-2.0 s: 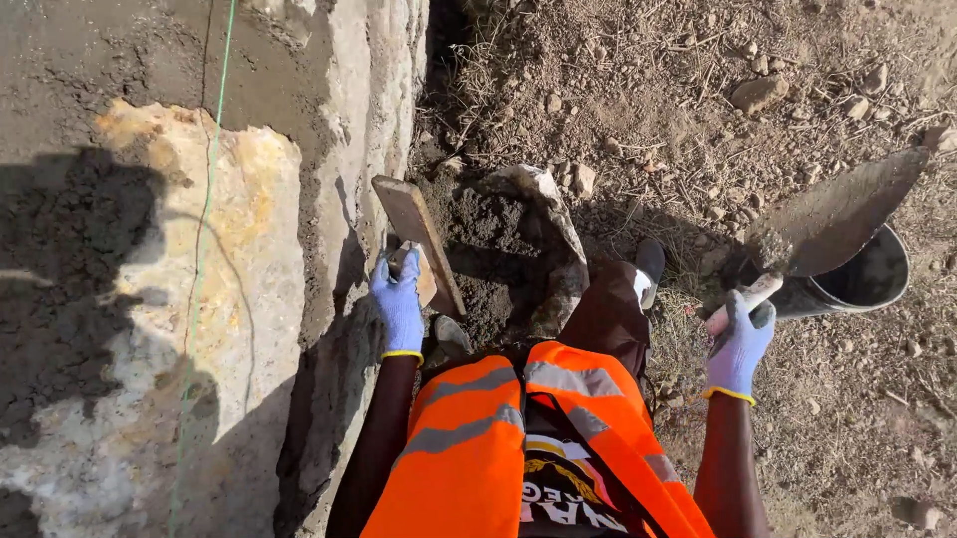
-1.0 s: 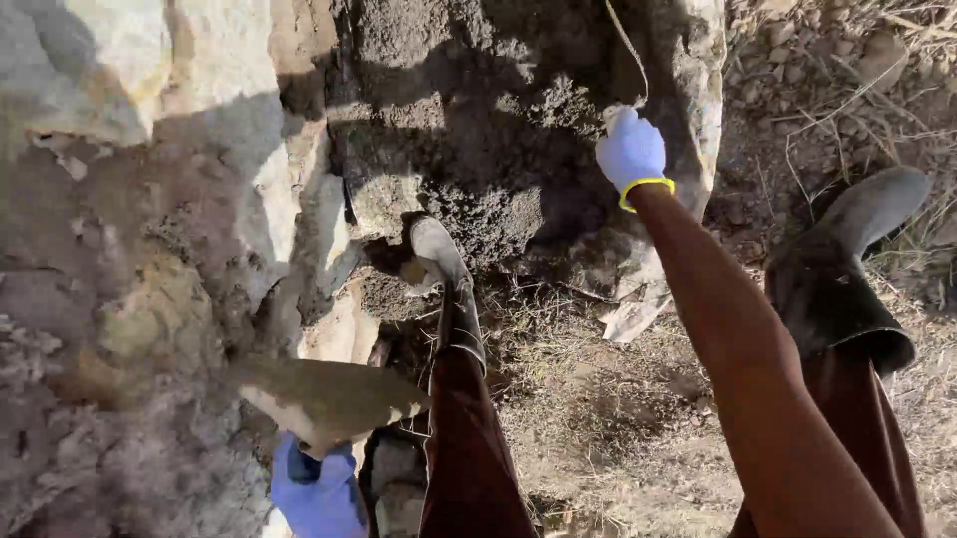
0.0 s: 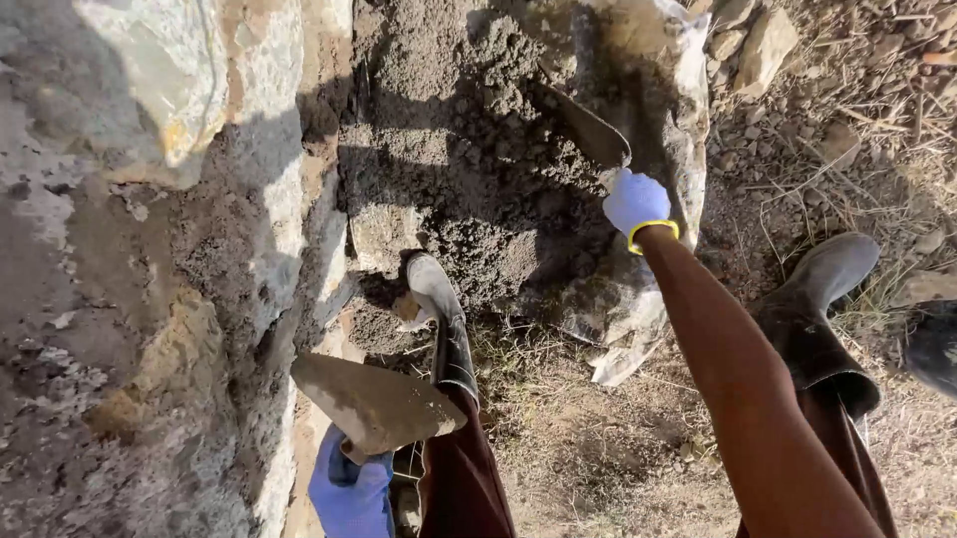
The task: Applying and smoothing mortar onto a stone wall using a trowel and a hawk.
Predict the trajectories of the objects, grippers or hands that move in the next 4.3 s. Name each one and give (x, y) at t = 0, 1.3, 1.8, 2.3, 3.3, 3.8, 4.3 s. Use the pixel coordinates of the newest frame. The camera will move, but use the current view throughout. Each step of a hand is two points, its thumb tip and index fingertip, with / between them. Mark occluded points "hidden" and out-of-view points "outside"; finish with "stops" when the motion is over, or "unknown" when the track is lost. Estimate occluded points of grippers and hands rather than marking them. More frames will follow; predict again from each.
metal trowel with pale handle: (594, 134) (546, 241) (604, 254) (567, 260) (533, 256) (569, 295) (697, 437)
wooden hawk float: (374, 403) (364, 401) (352, 407) (376, 393) (372, 407) outside hidden
left hand: (373, 456)/(356, 419) (357, 464)/(334, 436) (337, 469)/(333, 469) (389, 474)/(361, 415) (380, 479)/(353, 434) unknown
right hand: (619, 202)/(617, 193) (531, 303)/(534, 298) (551, 304)/(554, 302) (550, 318)/(554, 308) (531, 303)/(533, 307) unknown

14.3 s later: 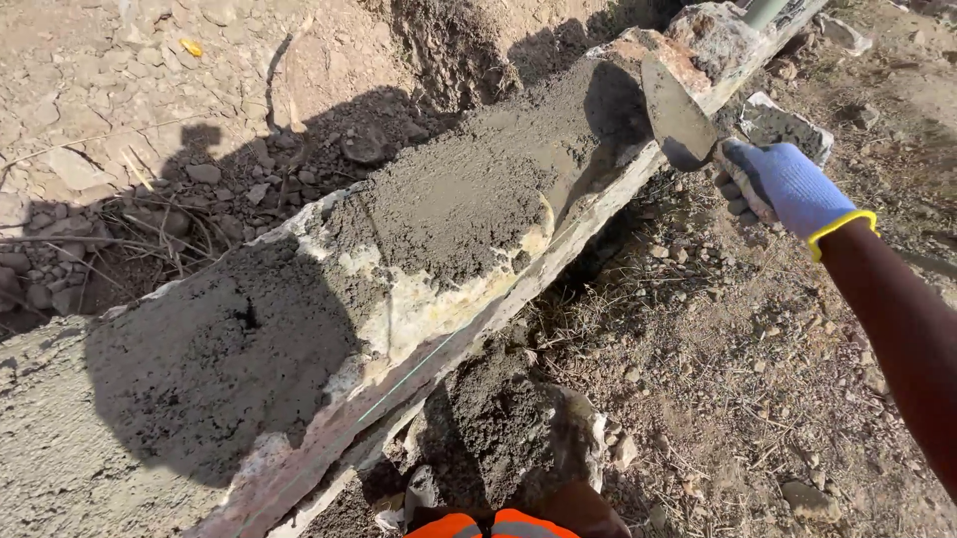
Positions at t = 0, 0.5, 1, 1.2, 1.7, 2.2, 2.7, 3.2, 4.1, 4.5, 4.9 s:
metal trowel with pale handle: (680, 123) (673, 149) (759, 198) (800, 257) (587, 413) (519, 419) (562, 402) (643, 366) (688, 74) (675, 56) (623, 95)
wooden hawk float: hidden hidden (354, 453) (480, 446) (519, 446) (445, 473) (484, 415) (527, 367) (502, 391) (506, 399) (507, 404)
right hand: (731, 146)/(716, 181) (730, 187)/(710, 215) (798, 256)/(778, 280) (815, 329)/(809, 329) (587, 441)/(588, 450) (516, 442)/(517, 442) (563, 429)/(566, 441) (659, 407)/(641, 403) (696, 152)/(697, 157) (720, 96)/(712, 116) (670, 104)/(660, 138)

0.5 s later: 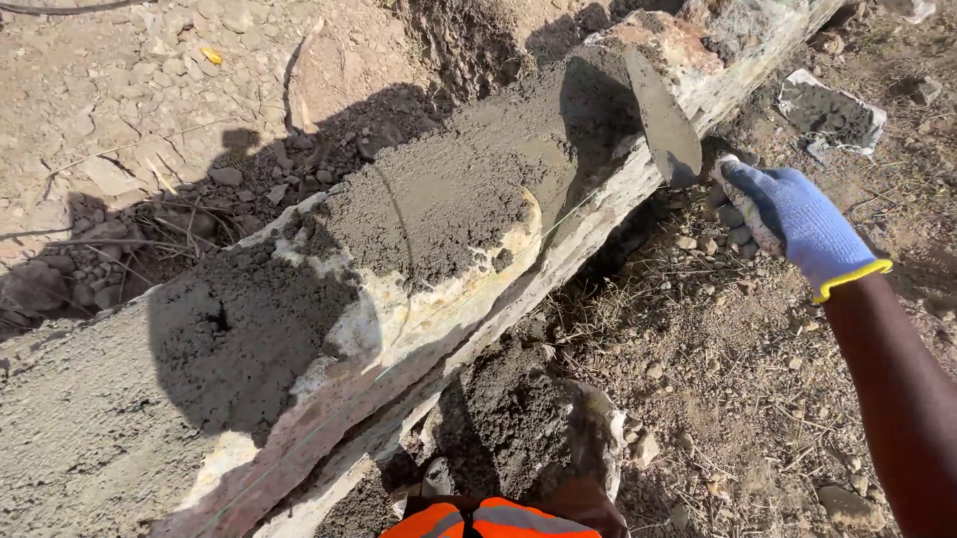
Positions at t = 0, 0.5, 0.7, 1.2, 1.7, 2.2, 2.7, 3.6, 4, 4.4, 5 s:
metal trowel with pale handle: (668, 131) (765, 180) (818, 243) (605, 408) (537, 414) (576, 397) (654, 360) (682, 50) (669, 32) (618, 77) (530, 153)
wooden hawk float: hidden (327, 446) (460, 441) (529, 441) (458, 466) (493, 409) (531, 361) (504, 386) (508, 393) (510, 399) (520, 404)
right hand: (730, 170)/(711, 200) (807, 242)/(787, 269) (834, 320)/(828, 321) (604, 437)/(606, 446) (534, 436)/(536, 437) (576, 424)/(582, 437) (670, 403)/(652, 398) (694, 133)/(696, 140) (719, 72)/(712, 94) (667, 84)/(660, 120) (611, 165)/(633, 190)

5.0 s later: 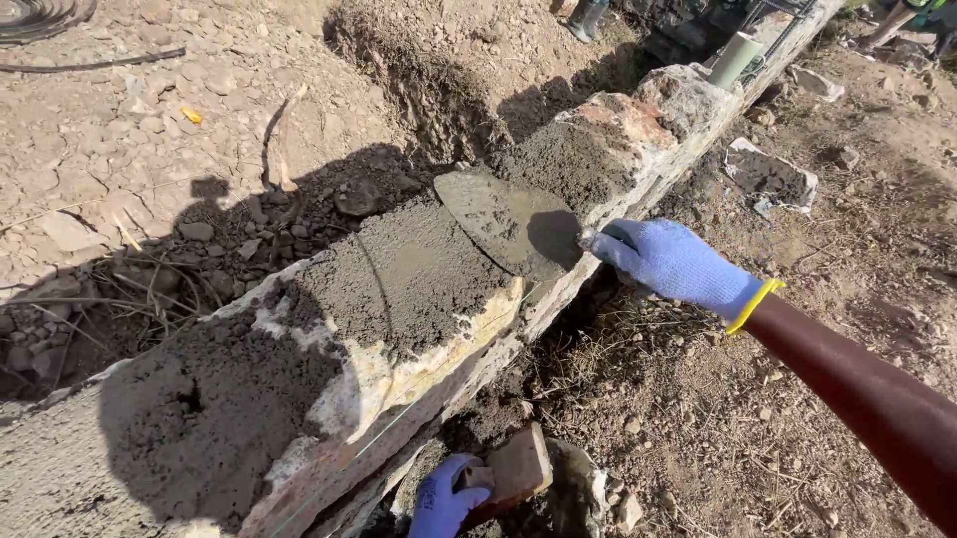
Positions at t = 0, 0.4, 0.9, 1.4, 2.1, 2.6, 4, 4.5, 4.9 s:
metal trowel with pale handle: (516, 224) (601, 159) (514, 226) (529, 207) (600, 190) (671, 212) (534, 471) (696, 317) (589, 174)
wooden hawk float: (504, 475) (490, 478) (513, 482) (486, 479) (484, 483) (495, 472) (446, 500) (504, 452) (491, 463)
left hand: (482, 496)/(476, 461) (470, 501)/(462, 468) (493, 500)/(489, 469) (471, 498)/(465, 471) (468, 500)/(459, 470) (479, 486)/(472, 453) (444, 521)/(426, 492) (489, 477)/(482, 445) (474, 484)/(468, 451)
right hand: (594, 238)/(615, 261) (651, 168)/(644, 199) (629, 256)/(609, 246) (595, 234)/(583, 254) (653, 227)/(642, 248) (741, 276)/(717, 295) (538, 500)/(549, 506) (733, 395)/(712, 389) (644, 241)/(655, 242)

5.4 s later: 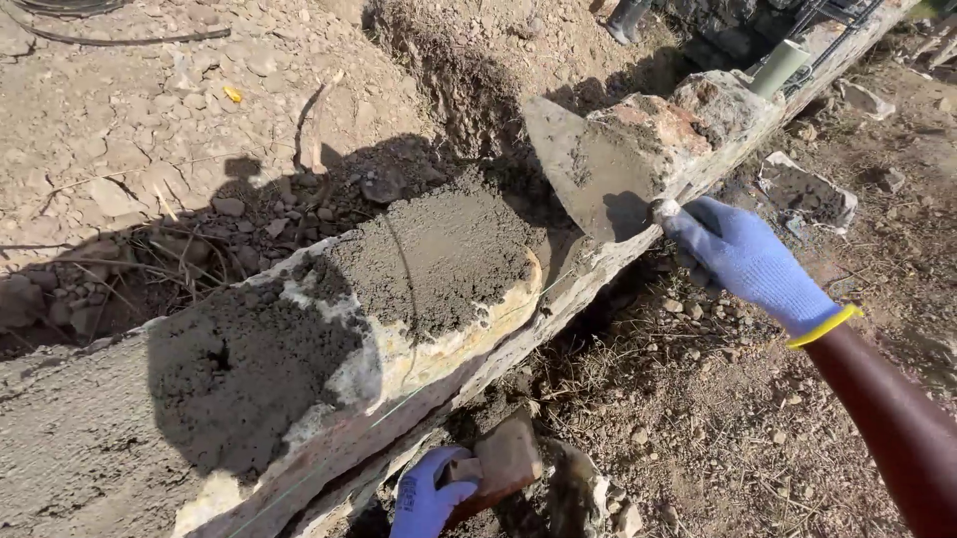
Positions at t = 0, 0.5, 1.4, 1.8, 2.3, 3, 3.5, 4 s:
metal trowel with pale handle: (595, 176) (637, 170) (586, 151) (541, 201) (622, 167) (473, 261) (621, 165) (562, 175)
wooden hawk float: (493, 466) (493, 462) (492, 471) (477, 466) (503, 466) (508, 471) (486, 482) (499, 485)
left hand: (472, 486)/(469, 453) (470, 485)/(469, 452) (471, 491)/(465, 456) (458, 492)/(449, 458) (479, 487)/(478, 452) (482, 490)/(481, 454) (458, 504)/(455, 466) (473, 506)/(472, 468)
right hand: (670, 219)/(668, 233) (701, 188)/(699, 219) (645, 172)/(637, 201) (602, 235)/(594, 258) (669, 205)/(656, 224) (568, 294)/(579, 303) (662, 176)/(668, 217) (656, 197)/(643, 209)

